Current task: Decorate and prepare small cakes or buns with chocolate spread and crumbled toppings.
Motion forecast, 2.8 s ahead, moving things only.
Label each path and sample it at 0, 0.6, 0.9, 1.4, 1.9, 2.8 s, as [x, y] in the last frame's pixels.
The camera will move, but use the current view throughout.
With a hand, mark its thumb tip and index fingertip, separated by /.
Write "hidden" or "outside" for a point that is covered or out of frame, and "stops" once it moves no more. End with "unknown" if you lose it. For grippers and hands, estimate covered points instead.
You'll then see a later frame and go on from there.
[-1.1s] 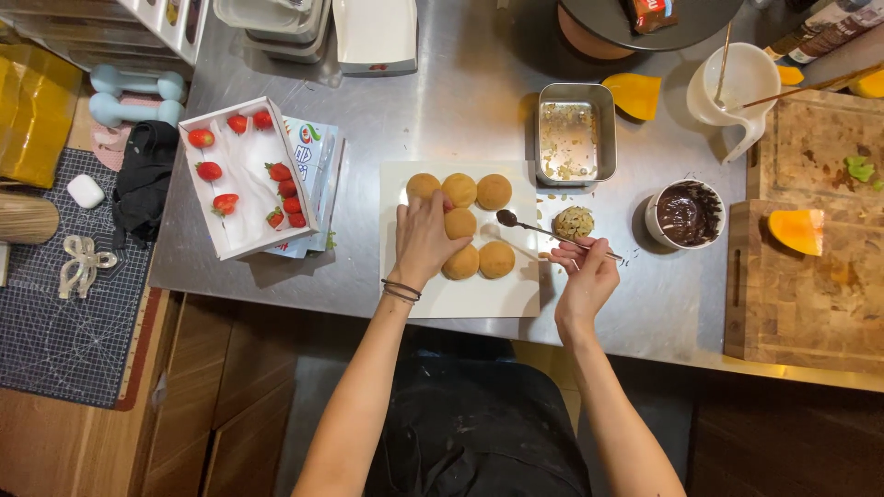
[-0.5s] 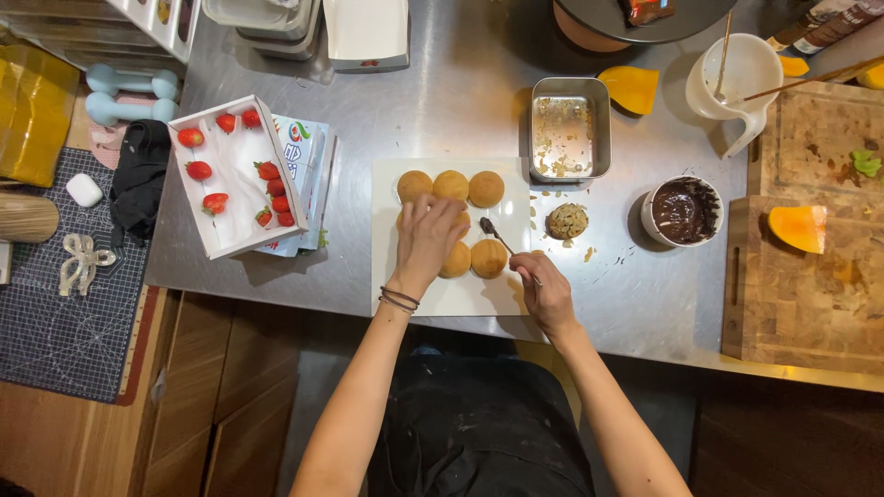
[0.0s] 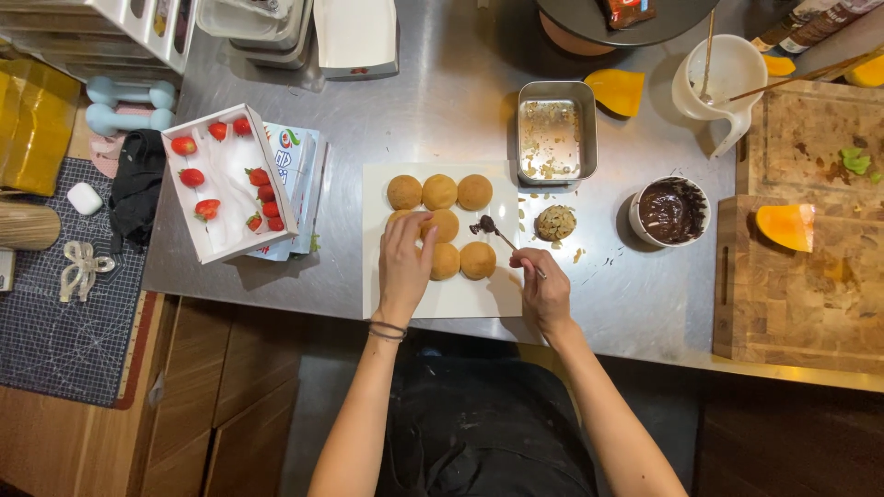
long metal spoon with chocolate: [515, 250] [732, 250] [692, 258] [701, 250] [660, 238] [435, 268]
round golden bun: hidden [402, 273] [409, 269] [365, 257] [375, 241] [356, 240]
left hand: [437, 232]/[432, 218] [416, 293]/[383, 248] [424, 283]/[394, 247] [357, 262]/[361, 247] [343, 247]/[373, 229] [350, 250]/[366, 234]
right hand: [522, 256]/[518, 254] [766, 272]/[737, 260] [699, 263]/[693, 261] [749, 271]/[722, 261] [696, 262]/[672, 256] [440, 280]/[440, 277]

